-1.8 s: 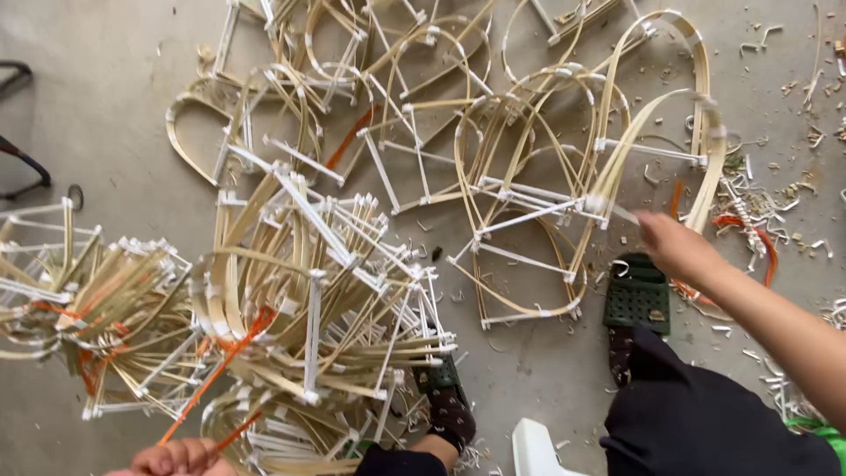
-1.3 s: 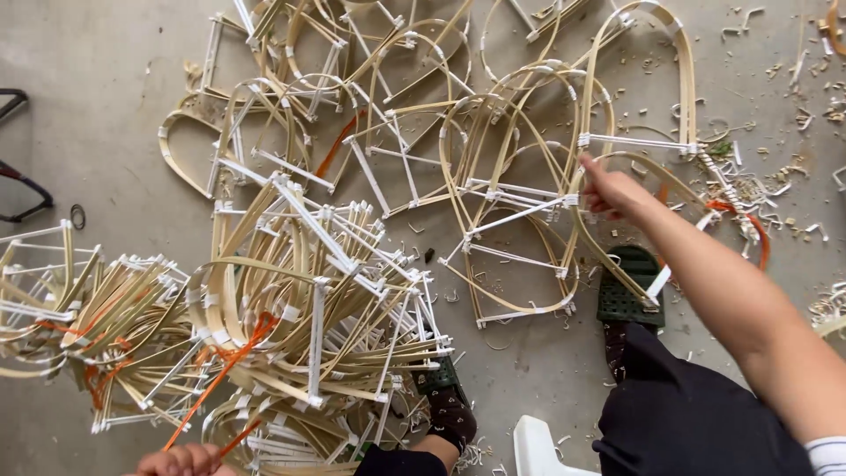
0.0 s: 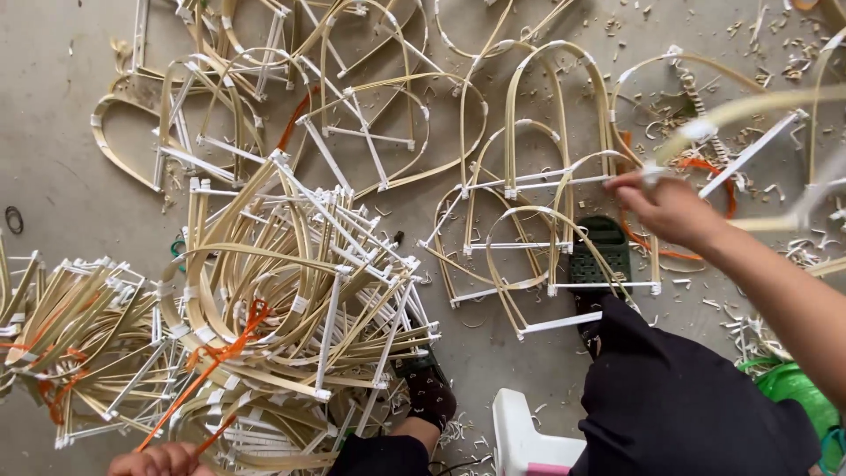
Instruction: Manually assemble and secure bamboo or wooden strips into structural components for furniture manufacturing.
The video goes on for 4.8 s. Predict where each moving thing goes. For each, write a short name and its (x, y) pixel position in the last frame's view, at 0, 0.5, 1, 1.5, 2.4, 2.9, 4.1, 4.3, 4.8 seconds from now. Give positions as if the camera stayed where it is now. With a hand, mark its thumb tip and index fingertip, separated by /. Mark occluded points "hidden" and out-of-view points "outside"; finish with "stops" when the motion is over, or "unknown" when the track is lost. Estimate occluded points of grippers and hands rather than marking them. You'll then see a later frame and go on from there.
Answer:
bundle of bamboo frames on orange string: (291, 291) (304, 290) (306, 293) (305, 279) (321, 277) (282, 324) (316, 272) (305, 287) (330, 282)
bunch of U-shaped bamboo frames: (753, 165) (678, 163) (723, 122) (695, 107) (660, 87) (716, 52) hidden hidden hidden
bunch of U-shaped bamboo frames: hidden hidden hidden hidden hidden hidden hidden (427, 316) (533, 173)
left hand: (141, 465)/outside outside/(162, 470) (154, 469)/outside (129, 452)/(171, 464) (193, 425)/(256, 401) (218, 389)/(276, 362) (304, 356)/(287, 340) (179, 409)/(226, 406) (143, 462)/(203, 457)
right hand: (618, 194)/(608, 192) (725, 219)/(669, 198) (625, 160)/(644, 140) unknown

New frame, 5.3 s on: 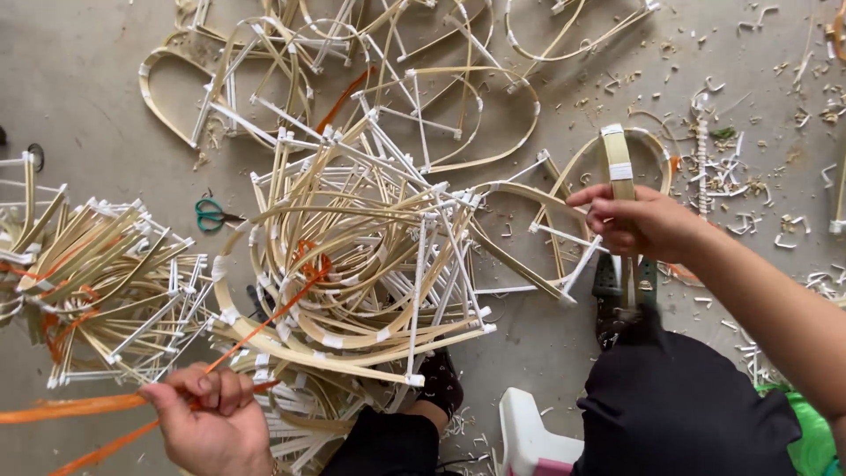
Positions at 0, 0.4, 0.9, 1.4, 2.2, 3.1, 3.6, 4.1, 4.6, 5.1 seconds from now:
bundle of bamboo frames on orange string: (350, 258) (367, 244) (357, 242) (355, 250) (346, 246) (358, 241) (362, 231) (418, 291) (424, 358) (378, 407)
large U-shaped bamboo frame: (611, 196) (611, 196) (634, 161) (660, 173) (781, 194) (787, 160) stops
bunch of U-shaped bamboo frames: (619, 198) (534, 222) (564, 172) (644, 210) (631, 192) (558, 225) (617, 156) (572, 209) (496, 298) (541, 351)
left hand: (135, 396)/(200, 395) (149, 373)/(212, 372) (136, 384)/(200, 382) (138, 386)/(202, 384) (133, 382)/(198, 386) (147, 364)/(214, 367) (158, 339)/(219, 342) (373, 349)/(398, 348) (346, 324)/(393, 339) (220, 385)/(258, 353)
right hand: (598, 208)/(570, 208) (498, 255)/(506, 247) (536, 217)/(532, 208) (648, 216)/(630, 215) (678, 176)/(691, 177) (591, 259)/(567, 258) (611, 252)/(600, 237) unknown

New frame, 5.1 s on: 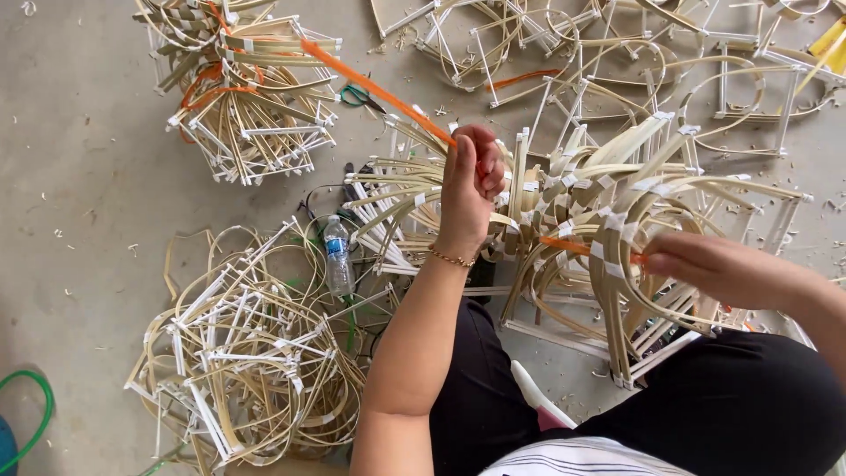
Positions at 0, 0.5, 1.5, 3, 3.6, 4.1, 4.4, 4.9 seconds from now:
bundle of bamboo frames on orange string: (568, 218) (595, 205) (490, 70) (475, 110) (587, 230) (571, 269) (613, 272) (628, 281)
bunch of U-shaped bamboo frames: hidden hidden hidden (747, 132) (718, 270) (782, 327) (766, 315) hidden
left hand: (460, 138)/(487, 140) (707, 119)/(701, 168) outside/(329, 44) (410, 155)/(416, 191) (569, 193)/(581, 226) (493, 206)/(525, 200) (638, 234)/(658, 257) (719, 250)/(700, 267)
right hand: (648, 266)/(648, 269) (708, 133)/(690, 124) (775, 121)/(766, 116) (760, 101)/(753, 105) (594, 262)/(596, 244) (725, 284)/(695, 288) (763, 251)/(740, 271) (651, 316)/(630, 312)

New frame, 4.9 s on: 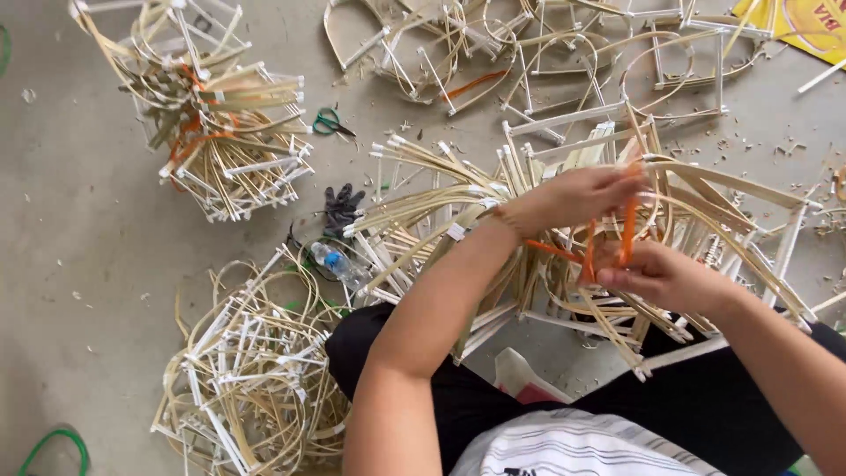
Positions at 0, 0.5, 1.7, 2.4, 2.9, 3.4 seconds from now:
bundle of bamboo frames on orange string: (582, 238) (580, 231) (565, 230) stops
left hand: (648, 194)/(642, 216) (574, 207)/(574, 245) (562, 140)/(569, 161) (560, 213)/(565, 209) (579, 216)/(582, 212) (563, 202)/(564, 219)
right hand: (606, 266)/(589, 267) (601, 242)/(603, 220) (569, 281)/(576, 301) (563, 227)/(561, 209) (579, 252)/(569, 241) (572, 216)/(573, 199)

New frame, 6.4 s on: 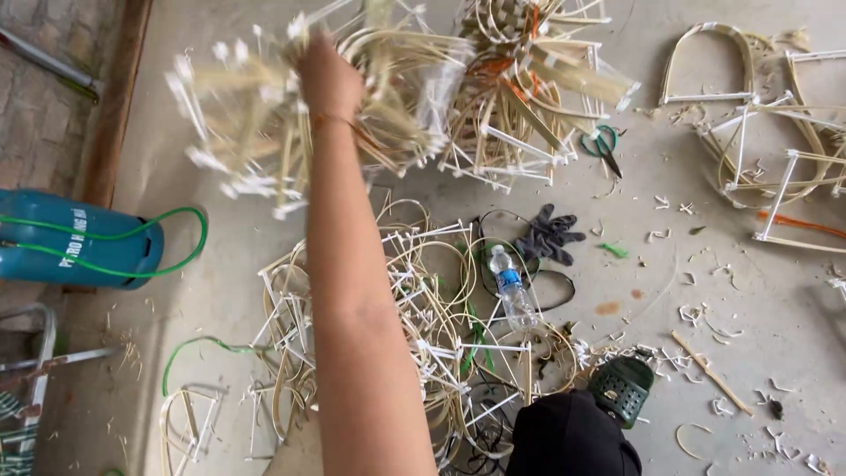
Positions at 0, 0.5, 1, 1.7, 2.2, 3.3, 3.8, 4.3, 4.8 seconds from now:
bundle of bamboo frames on orange string: (317, 106) (254, 170) (254, 170) hidden hidden hidden hidden hidden hidden
left hand: (352, 60)/(331, 36) (787, 442)/(792, 430) (625, 322)/(606, 312) (734, 393)/(714, 375) (788, 393)/(764, 371) outside outside outside outside

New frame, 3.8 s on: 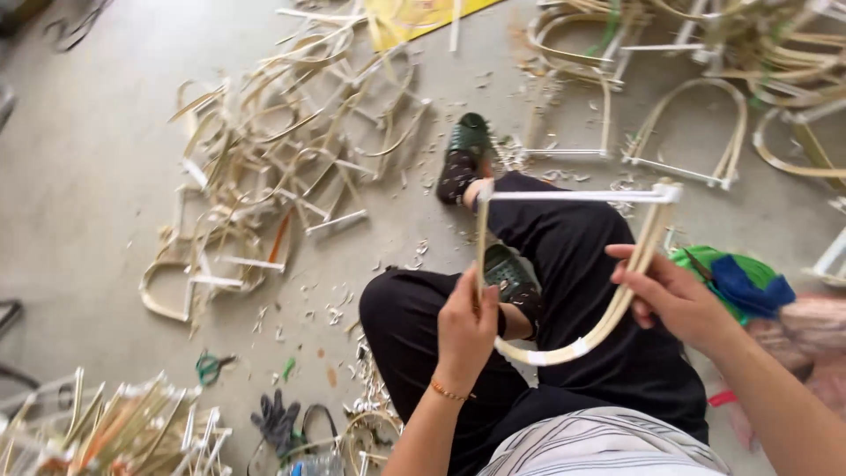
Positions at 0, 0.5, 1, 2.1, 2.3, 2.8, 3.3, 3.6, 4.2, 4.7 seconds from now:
U-shaped bamboo frame with white crossbar: (571, 271) (555, 293) (528, 295) (508, 342) (508, 346) (540, 299) (423, 282) (493, 318) (553, 380) (581, 389)
red-handled pruning shears: (730, 397) (730, 397) (730, 397) (730, 397) (730, 397) (730, 397) (762, 399) (779, 456) (656, 364) (629, 350)
left hand: (491, 284)/(479, 262) (478, 243)/(482, 244) (464, 243)/(470, 234) (575, 363)/(569, 333) (577, 365)/(568, 347) (551, 303)/(559, 280) (430, 252)/(437, 242) (512, 278)/(516, 254) (561, 303)/(578, 293) (561, 313)/(572, 314)
right hand: (629, 278)/(612, 255) (619, 319)/(604, 291) (627, 312)/(616, 282) (610, 380)/(628, 411) (605, 384)/(625, 416) (725, 323)/(719, 326) (726, 383)/(786, 420) (778, 440)/(770, 443) (686, 414)/(650, 334) (646, 391)/(618, 328)

